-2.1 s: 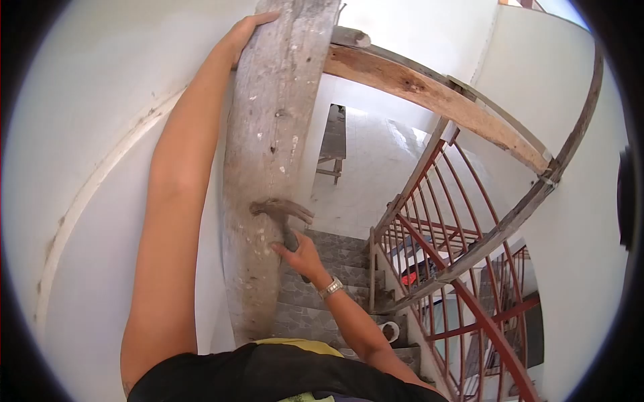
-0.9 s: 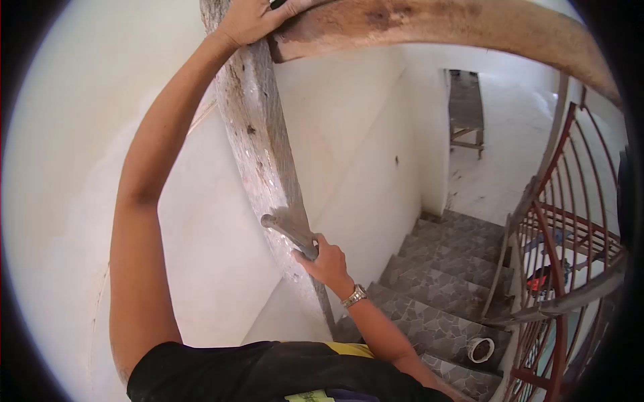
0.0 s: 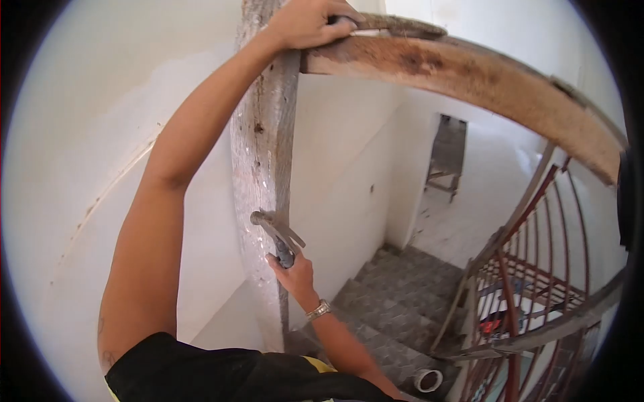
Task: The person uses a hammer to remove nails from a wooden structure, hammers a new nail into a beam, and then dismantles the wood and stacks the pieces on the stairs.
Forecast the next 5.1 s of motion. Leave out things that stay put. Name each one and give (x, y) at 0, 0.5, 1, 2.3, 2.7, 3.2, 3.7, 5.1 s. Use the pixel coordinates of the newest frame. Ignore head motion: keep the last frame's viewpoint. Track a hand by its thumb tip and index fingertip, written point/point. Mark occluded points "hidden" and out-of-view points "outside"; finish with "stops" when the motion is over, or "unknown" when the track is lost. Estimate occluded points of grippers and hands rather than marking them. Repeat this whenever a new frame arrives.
claw hammer: (282, 245) (295, 248) (289, 216) (273, 95) (309, 200) outside outside outside
wide weathered gray plank: (262, 166) (261, 157) (228, 171) (267, 167) (272, 170) (272, 232) (283, 283) hidden
left hand: (353, 24)/(356, 18) (261, 14)/(263, 1) (260, 12)/outside (264, 18)/(281, 32) (269, 26)/(282, 37) (315, 31)/(319, 31) (399, 254)/(417, 243) (436, 374)/(434, 373)
right hand: (269, 257)/(286, 246) (271, 257)/(287, 252) (263, 235)/(279, 243) (267, 119)/(304, 129) (291, 220)/(325, 223) outside outside outside

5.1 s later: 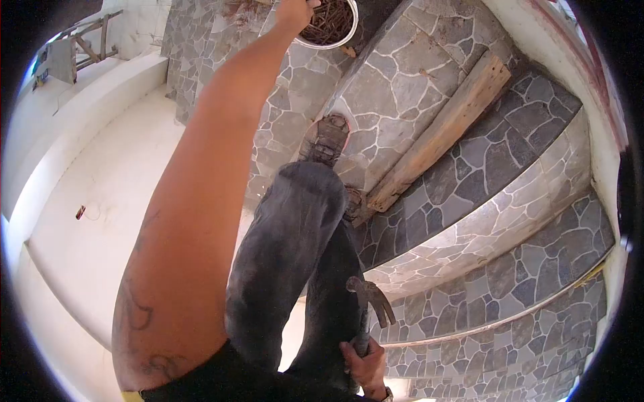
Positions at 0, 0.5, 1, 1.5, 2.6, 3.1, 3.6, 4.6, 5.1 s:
claw hammer: (362, 324) (358, 317) (356, 319) (352, 324) (356, 312) (373, 306) (370, 316) outside hidden
left hand: (310, 1)/(306, 4) outside outside outside (299, 29)/(306, 23) (307, 26)/(312, 20) (300, 34)/(299, 28) outside unknown
right hand: (343, 344)/(349, 349) (339, 341)/(346, 344) (337, 340)/(343, 345) (337, 343)/(343, 344) (336, 337)/(345, 337) (352, 330)/(360, 333) (352, 337)/(358, 335) outside unknown

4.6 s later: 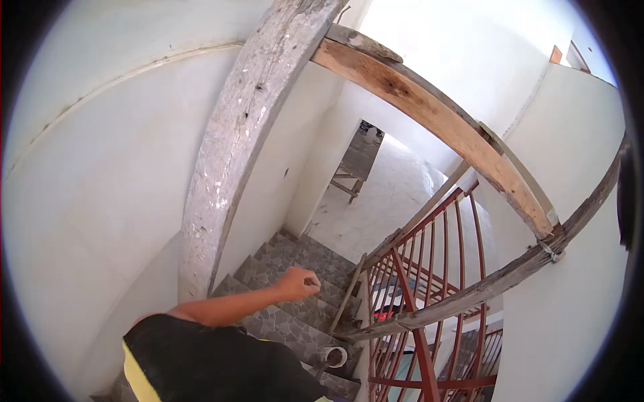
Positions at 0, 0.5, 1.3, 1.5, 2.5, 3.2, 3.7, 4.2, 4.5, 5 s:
claw hammer: (321, 372) (379, 337) (503, 329) (511, 302) (526, 316) (562, 209) (564, 203) (562, 206) (557, 213) (544, 231)
long metal nail: hidden (426, 238) (532, 278) (533, 279) (544, 186) (526, 184) (528, 185) (528, 185) (520, 174) (532, 122)
left hand: (318, 290)/(316, 286) (427, 226)/(422, 222) (541, 270)/(543, 267) (540, 271)/(542, 268) (544, 186)/(541, 179) (521, 173)/(517, 171) (523, 176)/(518, 173) (524, 178)/(518, 175) (515, 171)/(508, 164) (523, 127)/(525, 124)
right hand: (312, 359)/(309, 365) (369, 336)/(362, 341) (499, 328)/(488, 331) (508, 298)/(499, 300) (518, 318)/(509, 324) (559, 205)/(558, 224) (562, 193)/(562, 214) (559, 199)/(557, 219) (556, 210)/(556, 233) (539, 234)/(541, 243)

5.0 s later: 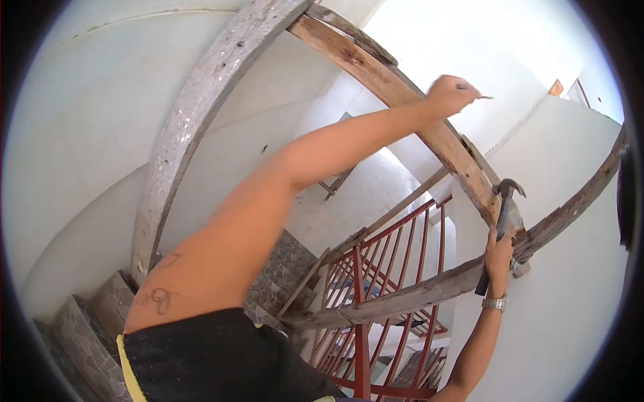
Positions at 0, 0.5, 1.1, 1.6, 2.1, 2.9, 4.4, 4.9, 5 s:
claw hammer: (501, 225) (492, 207) (267, 31) (256, 3) (279, 11) outside outside (285, 0) outside
long metal nail: (484, 97) outside (268, 7) (274, 4) stops
wide weathered gray plank: (186, 116) (186, 116) (186, 116) (186, 116) (186, 116) (184, 96) (197, 109) stops
left hand: (471, 99)/(476, 99) outside outside/(272, 4) (272, 5)/(275, 5) (272, 8)/(274, 7) (265, 24)/(288, 31) (275, 30)/(283, 31) stops
right hand: (494, 226)/(497, 239) (472, 204)/(461, 217) (248, 39)/(254, 70) (241, 15)/(259, 22) (268, 24)/(291, 31) (275, 9)/(293, 18) (283, 6)/(304, 11) (283, 16)/(302, 21) outside/(300, 4)

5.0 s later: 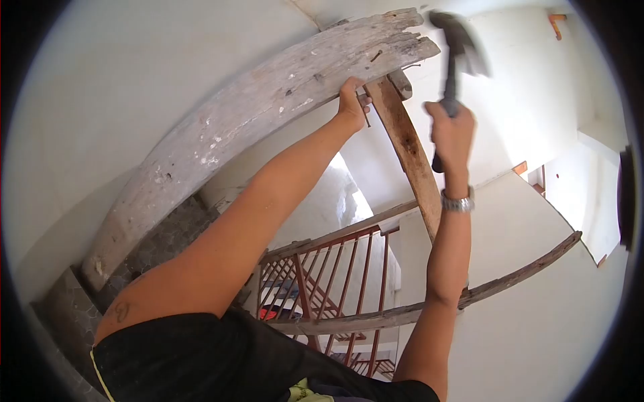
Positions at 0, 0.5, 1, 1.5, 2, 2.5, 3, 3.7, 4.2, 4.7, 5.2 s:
claw hammer: (450, 85) (402, 110) (496, 149) (452, 106) (396, 97) (538, 164) (423, 107) (442, 127) (439, 123) stops
long metal nail: (364, 114) (365, 115) (359, 119) (353, 123) (348, 126) (352, 121) (345, 126) (232, 179) (168, 217) (162, 217) (156, 218)
wide weathered gray plank: (229, 126) (228, 126) (229, 123) (229, 123) (229, 123) (229, 123) (229, 123) (229, 123) (195, 151) (232, 127) (217, 106)
left hand: (359, 78)/(361, 81) (358, 77)/(361, 81) (367, 91)/(371, 93) (383, 88)/(377, 96) (390, 95)/(384, 99) (384, 95)/(375, 99) (375, 99)/(360, 100) (156, 222)/(177, 226) (135, 220)/(140, 206) (139, 225)/(146, 209) (131, 216)/(136, 204)
right hand: (431, 103)/(435, 115) (393, 127)/(397, 136) (454, 128)/(448, 137) (420, 114)/(419, 131) (374, 111)/(376, 122) (518, 127)/(505, 133) (407, 117)/(410, 132) (433, 115)/(427, 116) (440, 113)/(435, 115) (435, 110)/(433, 115) (434, 108)/(432, 117)

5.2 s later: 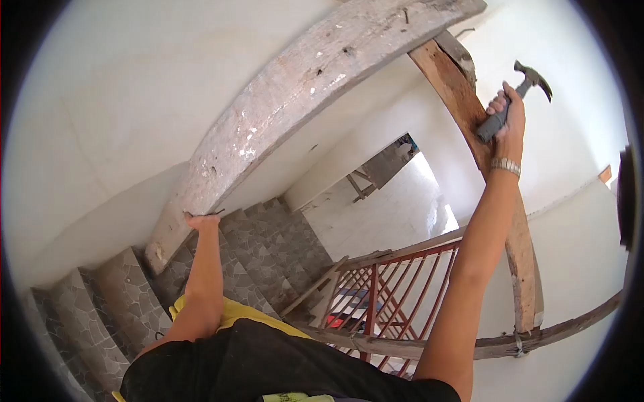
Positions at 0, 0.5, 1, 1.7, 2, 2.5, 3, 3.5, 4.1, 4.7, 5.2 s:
claw hammer: (510, 103) (516, 104) (519, 96) (446, 75) (572, 53) (559, 55) (472, 72) (442, 82) (447, 144) (242, 337) hidden
long metal nail: (212, 213) (282, 172) (415, 108) (419, 118) (416, 118) (412, 117) (409, 117) (410, 118) (412, 114) hidden hidden
wide weathered gray plank: (272, 106) (292, 79) stops
left hand: (186, 209)/(193, 198) (298, 212)/(306, 218) (447, 66)/(436, 78) (451, 80)/(448, 92) (453, 73)/(448, 89) (453, 71)/(443, 86) (451, 72)/(447, 87) (453, 76)/(445, 88) (452, 76)/(445, 91) (468, 27)/(461, 1) (458, 32)/(443, 20)
right hand: (504, 83)/(505, 94) (509, 85)/(506, 95) (507, 83)/(503, 96) (420, 85)/(421, 105) (495, 32)/(492, 46) (496, 46)/(487, 70) (428, 82)/(435, 104) (416, 99)/(420, 117) (419, 157)/(423, 172) (238, 336)/(236, 344) (244, 312)/(242, 319)

